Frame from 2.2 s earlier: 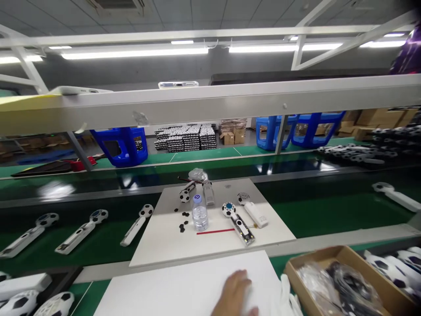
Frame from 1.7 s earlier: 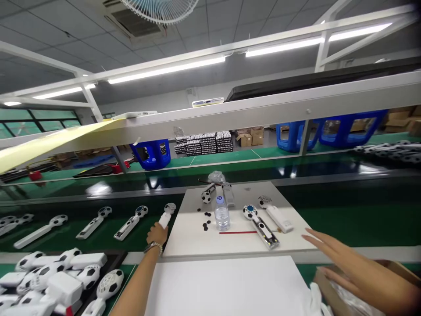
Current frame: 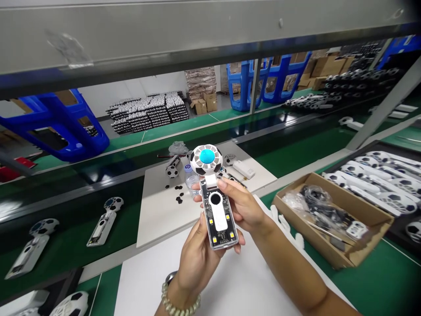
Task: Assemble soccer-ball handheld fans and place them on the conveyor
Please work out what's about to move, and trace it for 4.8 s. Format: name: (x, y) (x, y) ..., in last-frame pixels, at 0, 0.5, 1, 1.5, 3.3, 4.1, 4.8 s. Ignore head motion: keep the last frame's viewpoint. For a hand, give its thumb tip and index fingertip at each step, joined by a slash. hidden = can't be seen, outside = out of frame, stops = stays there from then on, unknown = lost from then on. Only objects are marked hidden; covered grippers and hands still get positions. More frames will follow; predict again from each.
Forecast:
soccer-ball handheld fan: (214, 198) (215, 199) (215, 199) (200, 217) (101, 281) stops
soccer-ball handheld fan: (105, 221) (105, 221) (105, 221) (105, 221) hidden (235, 175) (229, 182)
soccer-ball handheld fan: (32, 248) (32, 248) (32, 248) (32, 248) hidden (207, 182) (192, 203)
left hand: (205, 214)/(231, 215) (208, 213)/(230, 212) (207, 213)/(230, 212) (213, 214)/(204, 202) unknown
right hand: (217, 179)/(200, 186) (216, 181)/(203, 185) (216, 179)/(199, 189) (194, 209)/(189, 203) (206, 196)/(202, 181) (221, 168)/(215, 169) (228, 169)/(211, 173)

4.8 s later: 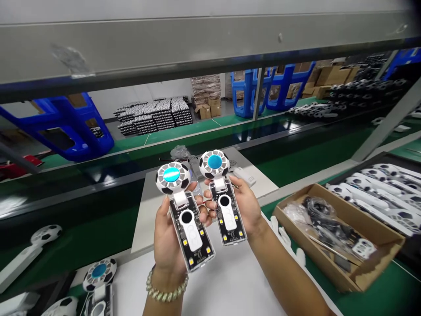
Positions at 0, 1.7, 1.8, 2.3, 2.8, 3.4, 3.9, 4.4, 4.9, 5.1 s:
soccer-ball handheld fan: (223, 197) (211, 198) (212, 202) (253, 154) (281, 154) (325, 154) stops
soccer-ball handheld fan: hidden hidden hidden hidden hidden (239, 160) (261, 174) (308, 161) stops
soccer-ball handheld fan: (28, 257) (28, 257) (28, 257) (28, 257) (28, 257) (28, 257) (28, 257) (28, 257) (105, 216) (158, 209)
soccer-ball handheld fan: (225, 191) (225, 191) (225, 191) (225, 191) (225, 191) (225, 191) (225, 191) (225, 192) (220, 172) (206, 169)
left hand: (171, 196)/(196, 184) (199, 216)/(195, 197) (202, 215)/(196, 199) (190, 216)/(187, 205) (171, 209)/(170, 202) (215, 210)/(208, 196) (196, 205)/(196, 194) (141, 205)/(133, 203) (128, 214)/(117, 219) (163, 217)/(160, 206)
right hand: (226, 178)/(208, 182) (208, 208)/(205, 198) (208, 211)/(205, 199) (250, 143)/(248, 150) unknown

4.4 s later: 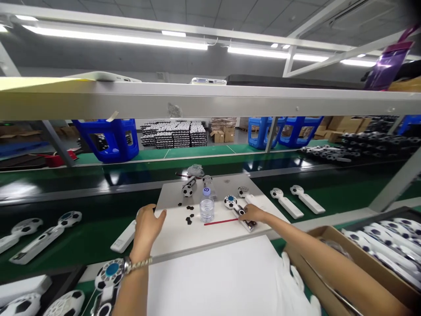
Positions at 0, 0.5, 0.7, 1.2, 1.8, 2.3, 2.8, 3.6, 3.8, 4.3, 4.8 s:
soccer-ball handheld fan: (127, 234) (141, 212) (187, 213) (231, 271) (230, 283) (238, 286) stops
soccer-ball handheld fan: (240, 213) (246, 191) (242, 186) (257, 194) (260, 201) (281, 197) (250, 236) (214, 256) (211, 244) (208, 242) (208, 241)
left hand: (163, 210)/(156, 207) (150, 217)/(138, 220) (183, 225)/(180, 214) (218, 286)/(225, 264) (217, 298)/(225, 273) (241, 276)/(227, 230) (258, 255)/(219, 217) (181, 211)/(208, 211) (176, 209)/(196, 206) (204, 215)/(180, 198) (206, 217)/(180, 197)
right hand: (239, 217)/(243, 213) (239, 186)/(236, 186) (237, 176)/(228, 180) (246, 178)/(231, 186) (249, 190)/(238, 194) (258, 224)/(248, 201) (233, 248)/(224, 223) outside/(205, 290) (222, 312)/(207, 246) (223, 254)/(204, 278) (221, 279)/(204, 276)

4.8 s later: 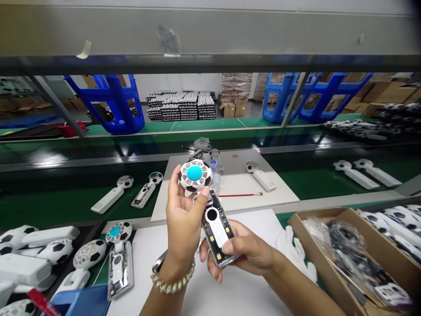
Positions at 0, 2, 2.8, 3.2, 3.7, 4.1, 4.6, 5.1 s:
soccer-ball handheld fan: (210, 214) hidden (226, 240) (210, 247) (192, 261) (184, 252) (194, 244) (186, 246)

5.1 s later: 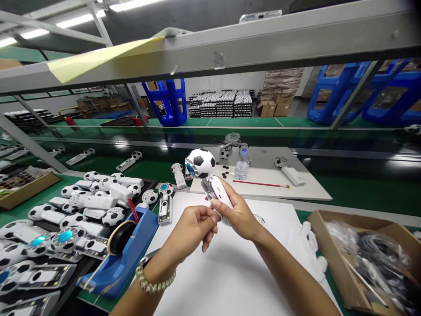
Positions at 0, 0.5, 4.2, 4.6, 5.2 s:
soccer-ball handheld fan: (189, 168) (189, 168) (189, 168) (184, 156) (261, 172)
soccer-ball handheld fan: (179, 176) (179, 176) hidden (175, 169) (250, 190)
right hand: (213, 200)/(211, 176) (212, 199)/(211, 178) (294, 182)/(298, 184) (301, 182)/(304, 181) (260, 134)/(246, 123)

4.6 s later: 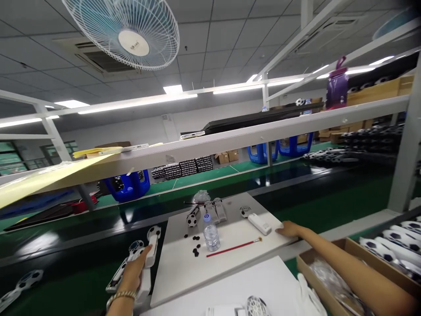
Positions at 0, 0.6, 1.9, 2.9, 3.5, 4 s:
soccer-ball handheld fan: (152, 246) (238, 246) (236, 256) (237, 254) (253, 240) (235, 254)
soccer-ball handheld fan: (140, 274) (232, 289) (205, 258) (204, 256) (196, 253) (208, 261)
left hand: (156, 240)/(152, 255) (222, 248)/(233, 251) (207, 243)/(211, 229) (206, 244)/(210, 235) (185, 240)/(194, 232) (213, 242)/(191, 233)
right hand: (276, 228)/(278, 225) (221, 210)/(208, 200) (224, 232)/(221, 234) (227, 230)/(221, 232) (240, 218)/(224, 220) (219, 234)/(216, 238)

